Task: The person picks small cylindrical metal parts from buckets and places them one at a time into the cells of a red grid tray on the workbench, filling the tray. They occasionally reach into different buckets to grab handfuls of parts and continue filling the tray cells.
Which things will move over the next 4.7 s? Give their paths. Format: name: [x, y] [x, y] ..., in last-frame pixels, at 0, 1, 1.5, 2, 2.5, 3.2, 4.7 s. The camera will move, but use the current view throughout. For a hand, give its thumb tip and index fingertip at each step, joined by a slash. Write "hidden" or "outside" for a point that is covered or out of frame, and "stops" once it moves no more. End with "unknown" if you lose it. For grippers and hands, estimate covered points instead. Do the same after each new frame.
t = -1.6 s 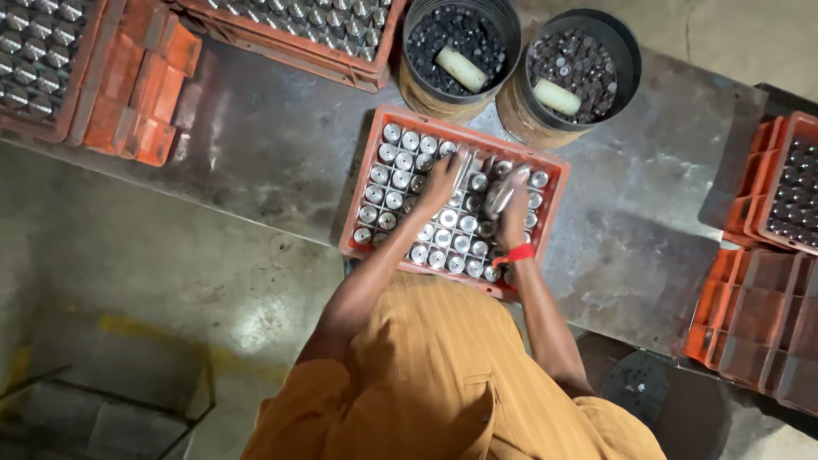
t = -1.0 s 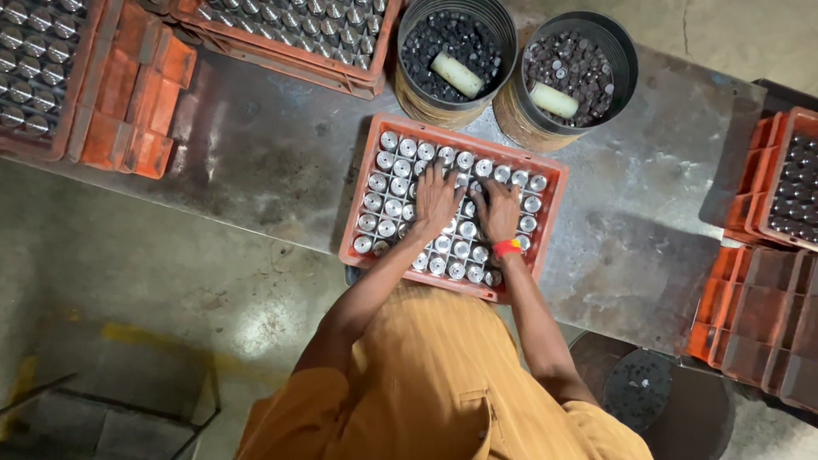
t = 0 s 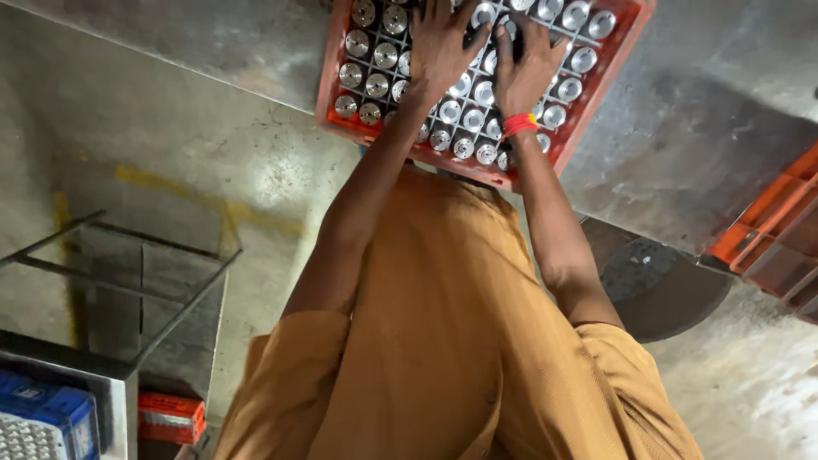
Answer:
right hand: [505, 29]/[516, 17] [510, 22]/[524, 16] [520, 16]/[535, 10] [514, 16]/[531, 8] [521, 19]/[531, 4] [602, 26]/[587, 29] [510, 82]/[531, 55]

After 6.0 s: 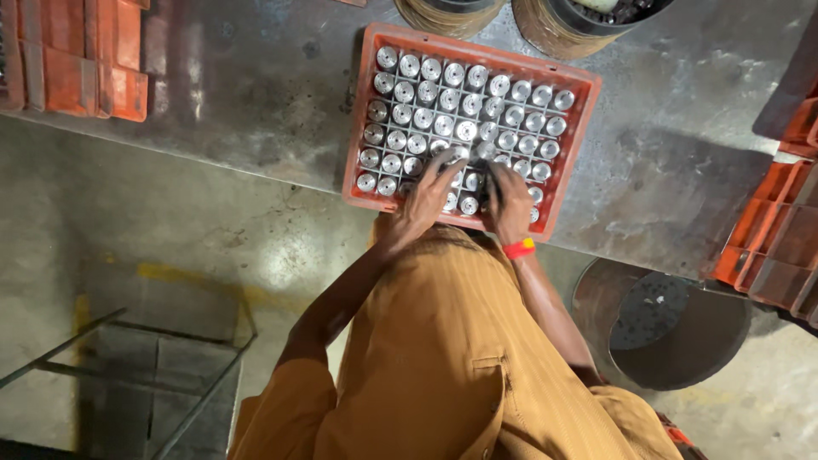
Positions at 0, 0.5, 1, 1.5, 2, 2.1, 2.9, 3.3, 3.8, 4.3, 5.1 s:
pair of shiny metal cylinders: hidden hidden hidden hidden [570, 97] [594, 103] [553, 97] stops
left hand: [454, 179]/[463, 159] [462, 183]/[455, 167] [453, 199]/[456, 179] [508, 110]/[504, 87] [517, 64]/[508, 51] [509, 80]/[506, 70] [518, 111]/[506, 90] [505, 98]/[512, 108] [501, 140]/[502, 122] [511, 125]/[501, 113] [501, 171]/[491, 148]
right hand: [487, 180]/[491, 165] [497, 192]/[505, 183] [479, 206]/[488, 192] [535, 108]/[540, 95] [589, 79]/[592, 68] [615, 75]/[601, 66] [519, 118]/[529, 111] [577, 121]/[574, 111] [531, 147]/[535, 139] [587, 140]/[587, 125] [511, 171]/[519, 163]

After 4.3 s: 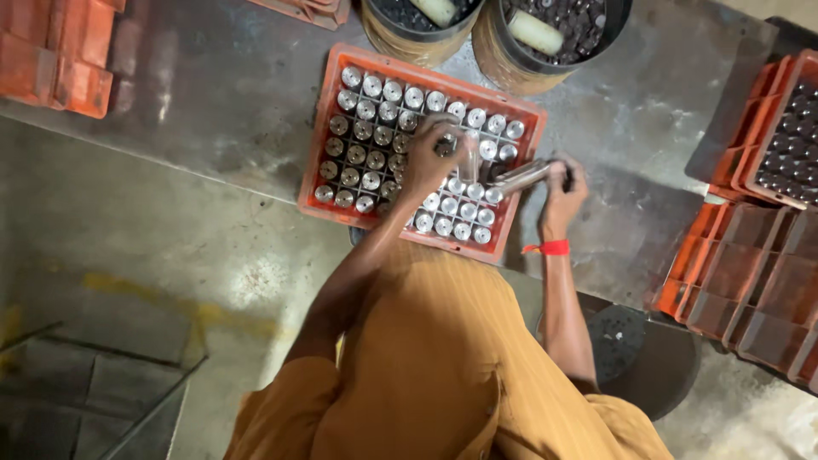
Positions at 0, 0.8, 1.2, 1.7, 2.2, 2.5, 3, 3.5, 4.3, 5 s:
left hand: [470, 152]/[462, 141] [462, 197]/[454, 174] [458, 170]/[459, 171] [443, 214]/[451, 200] [448, 217]/[455, 205] [457, 221]/[447, 206] [450, 210]/[445, 198] [466, 216]/[468, 203] [493, 185]/[491, 179] [505, 162]/[502, 138]
right hand: [538, 171]/[540, 157] [470, 196]/[478, 189] [532, 193]/[528, 189] [480, 215]/[483, 202] [466, 225]/[473, 213] [464, 221]/[470, 213] [499, 217]/[499, 204] [483, 236]/[491, 223] [489, 236]/[500, 227] [493, 189]/[507, 175]

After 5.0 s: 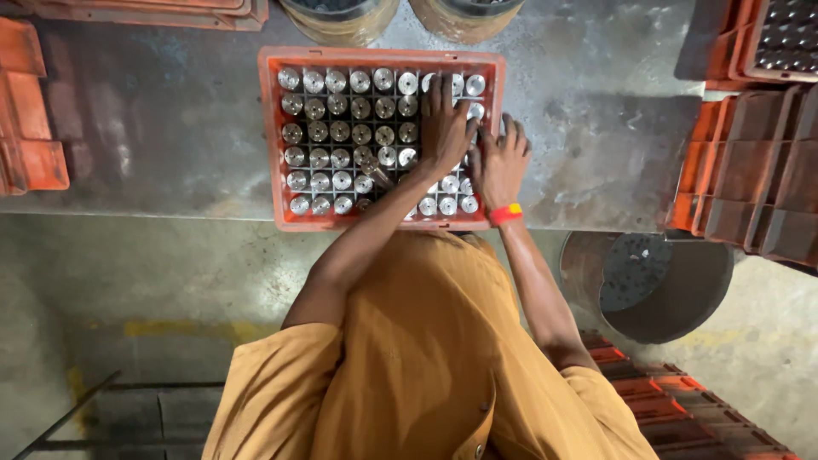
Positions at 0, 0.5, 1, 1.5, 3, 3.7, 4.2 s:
pair of shiny metal cylinders: hidden [495, 147] [474, 146] hidden hidden hidden hidden
left hand: [479, 117]/[470, 92] [485, 97]/[478, 83] [469, 107]/[481, 93] [389, 174]/[385, 157] [317, 153]/[279, 131] [290, 147]/[256, 138] [284, 150]/[262, 145]
right hand: [474, 148]/[484, 129] [509, 139]/[511, 129] [472, 161]/[476, 134] [472, 82]/[487, 66] [453, 147]/[483, 120] outside outside

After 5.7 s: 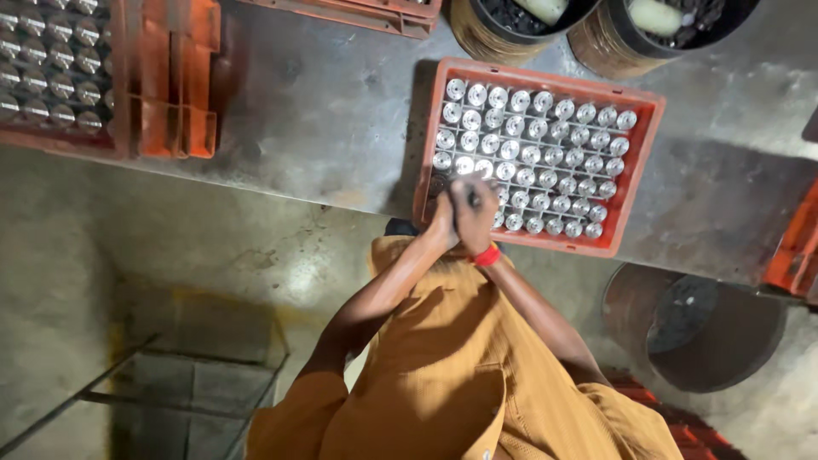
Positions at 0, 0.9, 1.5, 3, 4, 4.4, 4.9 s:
handful of small dark metal discs: [458, 201] [401, 208] [409, 205] [416, 183] [433, 170] [416, 179] [431, 164]
left hand: [453, 173]/[478, 173] [391, 192]/[402, 183] [399, 188]/[407, 171] [404, 164]/[412, 164] [439, 158]/[441, 144] [408, 163]/[419, 160] [437, 154]/[439, 145]
right hand: [463, 182]/[466, 176] [449, 197]/[448, 189] [453, 184]/[451, 173] [444, 154]/[447, 147] [454, 156]/[447, 148] [456, 116]/[460, 110] [448, 157]/[442, 145]

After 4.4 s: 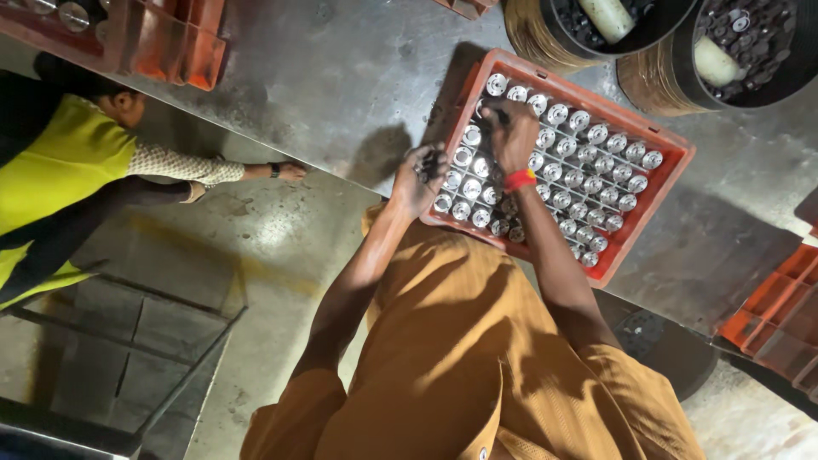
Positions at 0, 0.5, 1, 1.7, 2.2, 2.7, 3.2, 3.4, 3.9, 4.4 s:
handful of small dark metal discs: [431, 165] [451, 155] [430, 168] [430, 196] [458, 195] [438, 197] [445, 189] [444, 195] [446, 186] [439, 167]
left hand: [426, 147]/[438, 146] [460, 147]/[464, 138] [427, 144]/[435, 146] [434, 174]/[443, 176] [465, 188]/[469, 183] [443, 172]/[448, 179] [444, 173]/[457, 173] [448, 172]/[456, 174] [460, 169]/[458, 173] [455, 157]/[460, 154]
right hand: [487, 111]/[493, 106] [470, 152]/[466, 137] [493, 74]/[504, 70] [465, 216]/[468, 211] [471, 198]/[470, 183] [471, 181]/[478, 179] [486, 173]/[490, 166] [482, 159]/[489, 155] [483, 163]/[487, 151] [493, 136]/[496, 130]

